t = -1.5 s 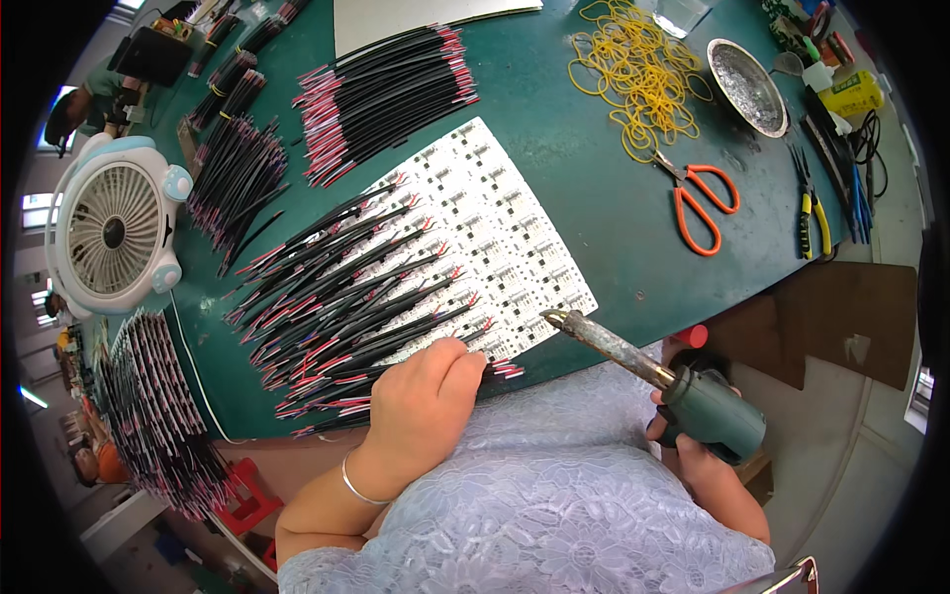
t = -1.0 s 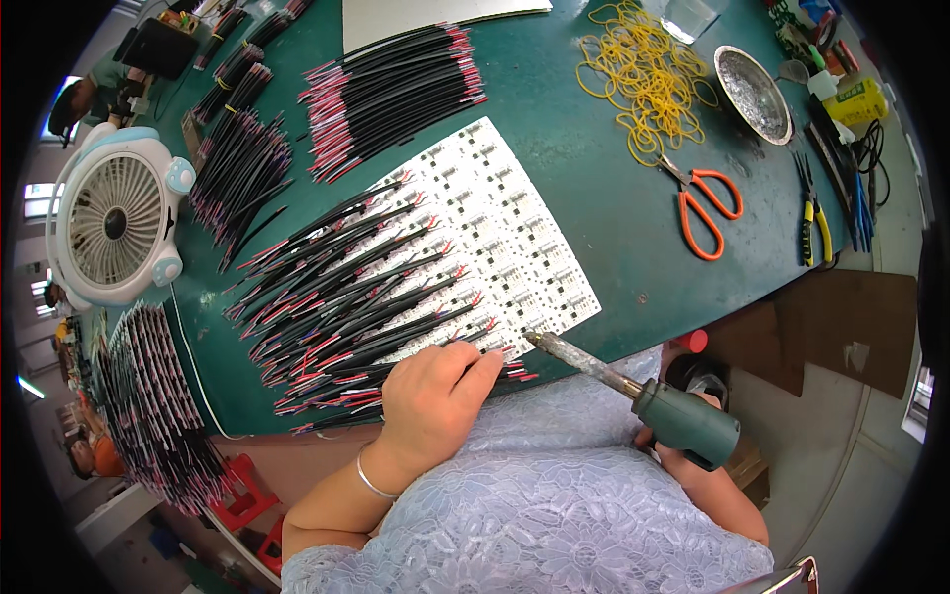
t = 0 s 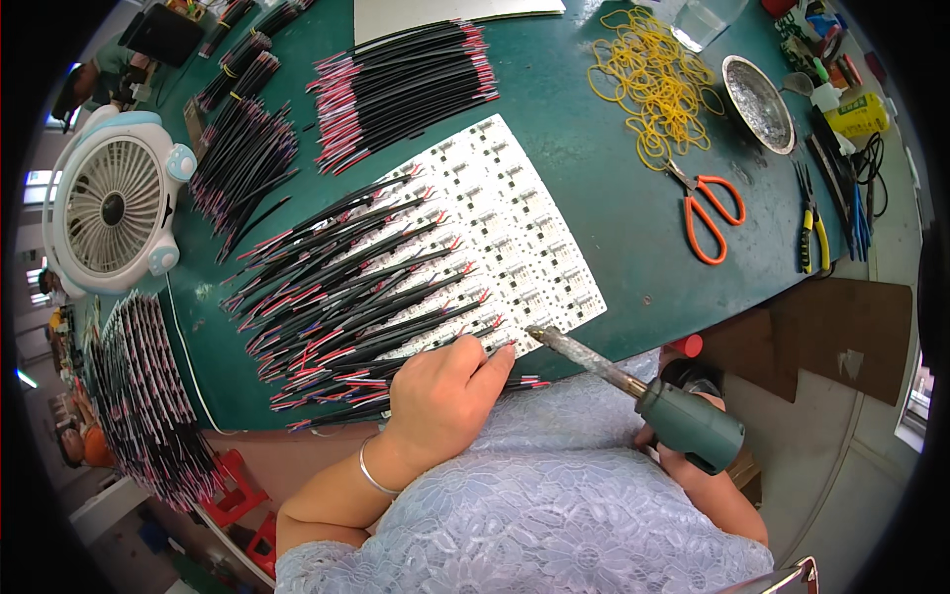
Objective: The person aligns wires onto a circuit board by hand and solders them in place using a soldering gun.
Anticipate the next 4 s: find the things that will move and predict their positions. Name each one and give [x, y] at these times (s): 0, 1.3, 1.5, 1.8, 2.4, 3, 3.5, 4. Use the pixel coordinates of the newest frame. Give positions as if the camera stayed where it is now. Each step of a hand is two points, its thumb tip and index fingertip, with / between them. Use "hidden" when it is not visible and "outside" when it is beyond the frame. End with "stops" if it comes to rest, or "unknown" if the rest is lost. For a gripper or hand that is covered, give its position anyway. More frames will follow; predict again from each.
green soldering gun: [672, 413] [665, 416] [663, 417] [664, 418] [738, 278] [745, 283] [706, 381] [670, 406]
bunch of black wires with red and white tips: [520, 383] [513, 375] [515, 377] [518, 376] [293, 246] hidden hidden hidden
black wire with red and white tips: [509, 343] [506, 345] [506, 346] [509, 346] [422, 392] stops
left hand: [480, 377]/[506, 355] [494, 367]/[506, 358] [488, 371]/[507, 360] [484, 371]/[511, 360] [243, 277]/[253, 231] [444, 132]/[461, 90] [508, 374]/[504, 364] [505, 361]/[500, 361]
right hand: [644, 439]/[643, 424] [645, 445]/[641, 432] [649, 435]/[644, 429] [645, 441]/[646, 423] [731, 334]/[713, 279] [736, 327]/[724, 277] [694, 427]/[679, 364] [656, 456]/[671, 390]

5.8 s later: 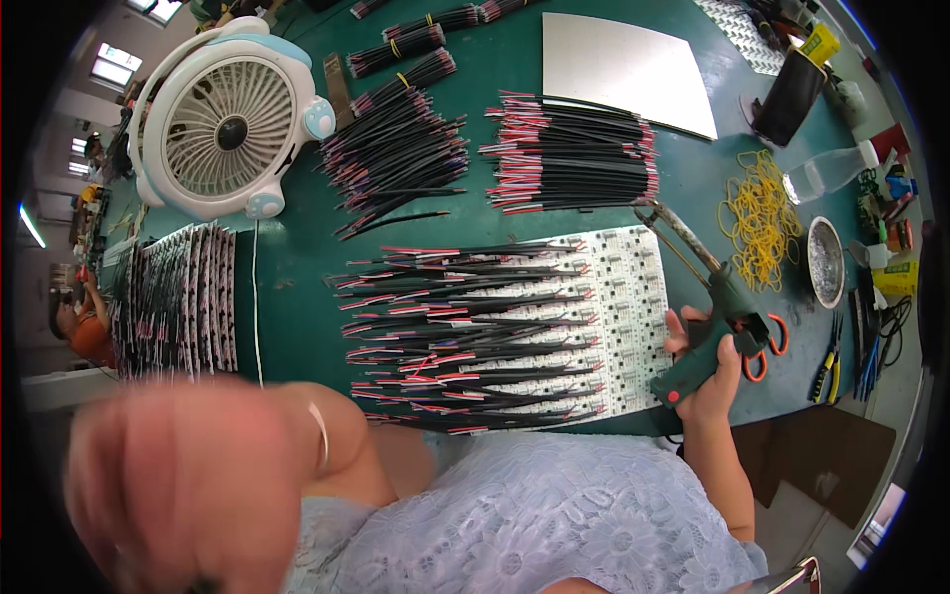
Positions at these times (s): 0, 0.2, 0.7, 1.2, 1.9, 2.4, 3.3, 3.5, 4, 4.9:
green soldering gun: [727, 304] [729, 303] [729, 299] [724, 293] [718, 296] [845, 335] [700, 339] [689, 337] [679, 345] [689, 343]
bunch of black wires with red and blue tips: hidden hidden [400, 166] [321, 157] [268, 186] [591, 239] [466, 250] [465, 249] [464, 247] [467, 233]
right hand: [727, 336]/[703, 304] [731, 333]/[709, 305] [734, 331]/[709, 300] [725, 324]/[703, 297] [720, 330]/[692, 298] [835, 375]/[819, 336] [677, 368]/[675, 353] [668, 368]/[669, 335] [667, 373]/[667, 350] [676, 372]/[675, 347]

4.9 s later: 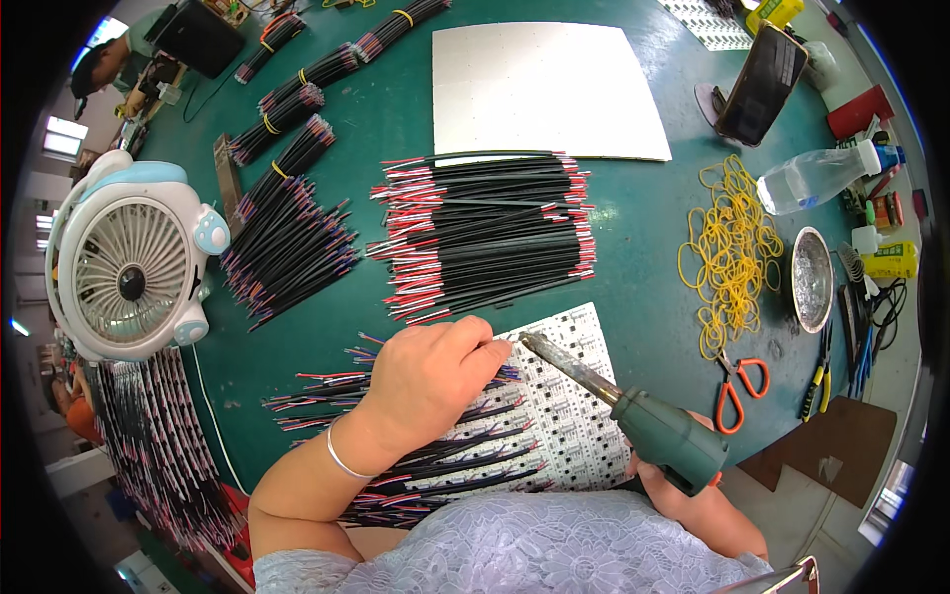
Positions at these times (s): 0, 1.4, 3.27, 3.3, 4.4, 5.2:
green soldering gun: [647, 423] [670, 434] [641, 444] [649, 445] [655, 462] [660, 462]
bunch of black wires with red and blue tips: [368, 353] [491, 349] hidden hidden hidden hidden
black wire with red and blue tips: [502, 339] [442, 364] stops
left hand: [481, 364]/[500, 349] [478, 386]/[492, 375] [491, 396]/[502, 380] [490, 396]/[500, 381] [494, 411]/[517, 390] [497, 415]/[515, 392]
right hand: [631, 461]/[631, 427] [652, 469]/[645, 441] [636, 474]/[633, 452] [637, 475]/[634, 453] [640, 490]/[639, 467] [642, 488]/[638, 471]

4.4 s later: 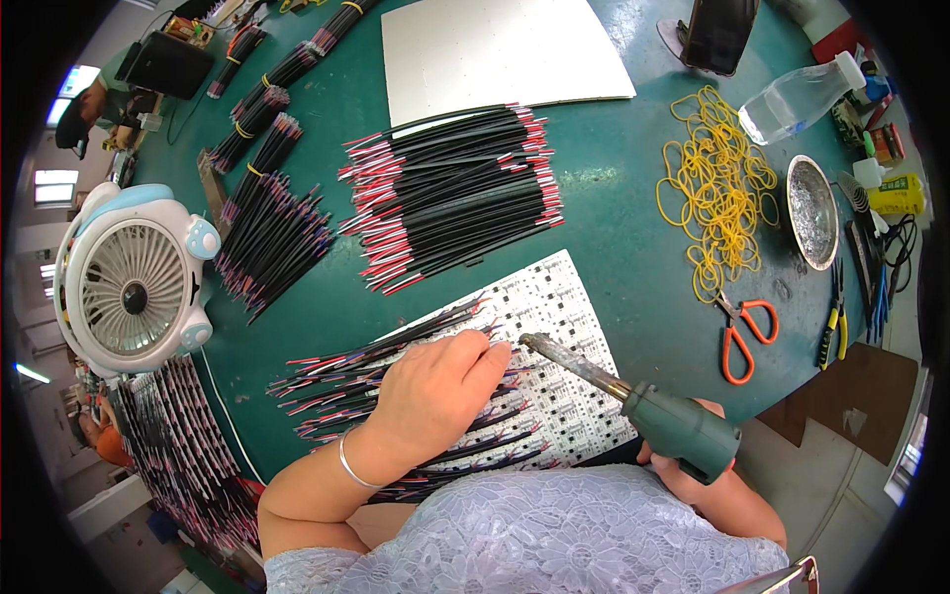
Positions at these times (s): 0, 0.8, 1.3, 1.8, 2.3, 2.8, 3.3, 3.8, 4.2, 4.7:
green soldering gun: [659, 419] [663, 419] [654, 419] [688, 412] [679, 434] [649, 436] [664, 438] [664, 440] [657, 444] [657, 452]
black wire with red and blue tips: [499, 340] [498, 338] [504, 345] [432, 357] stops
left hand: [483, 374]/[502, 350] [485, 378]/[501, 353] [483, 381]/[505, 357] [487, 387]/[505, 357] [494, 403]/[515, 384] [490, 397]/[510, 377] [495, 399]/[513, 377] [494, 397]/[513, 377] [494, 400]/[512, 379] [499, 404]/[516, 378]
right hand: [645, 451]/[642, 425] [646, 448]/[641, 430] [645, 449]/[641, 428] [659, 443]/[656, 421] [652, 476]/[651, 430] [643, 463]/[639, 445] [649, 461]/[648, 448] [650, 460]/[645, 450] [647, 467]/[643, 455] [644, 476]/[640, 456]

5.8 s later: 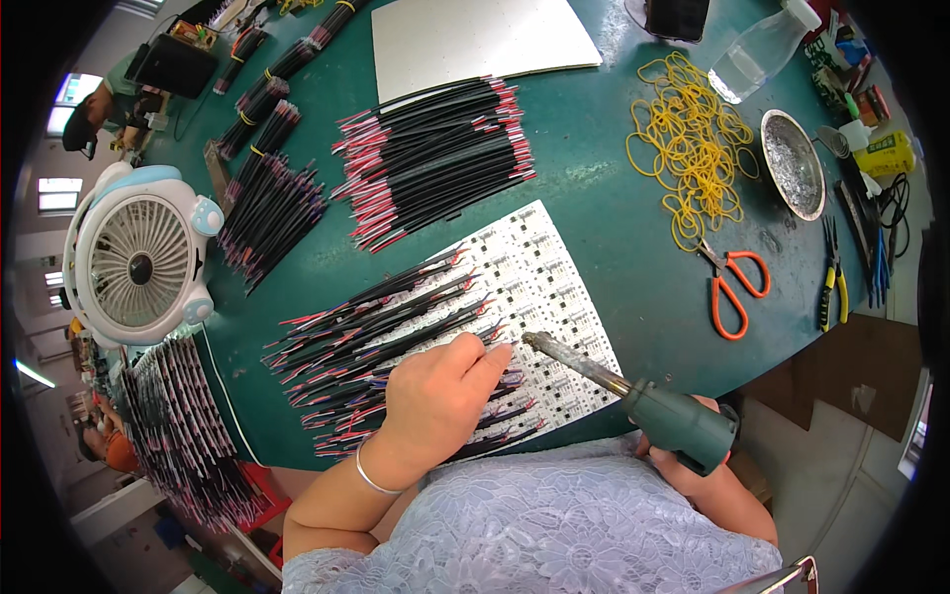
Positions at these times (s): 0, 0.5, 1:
green soldering gun: [661, 414] [640, 428] [657, 421]

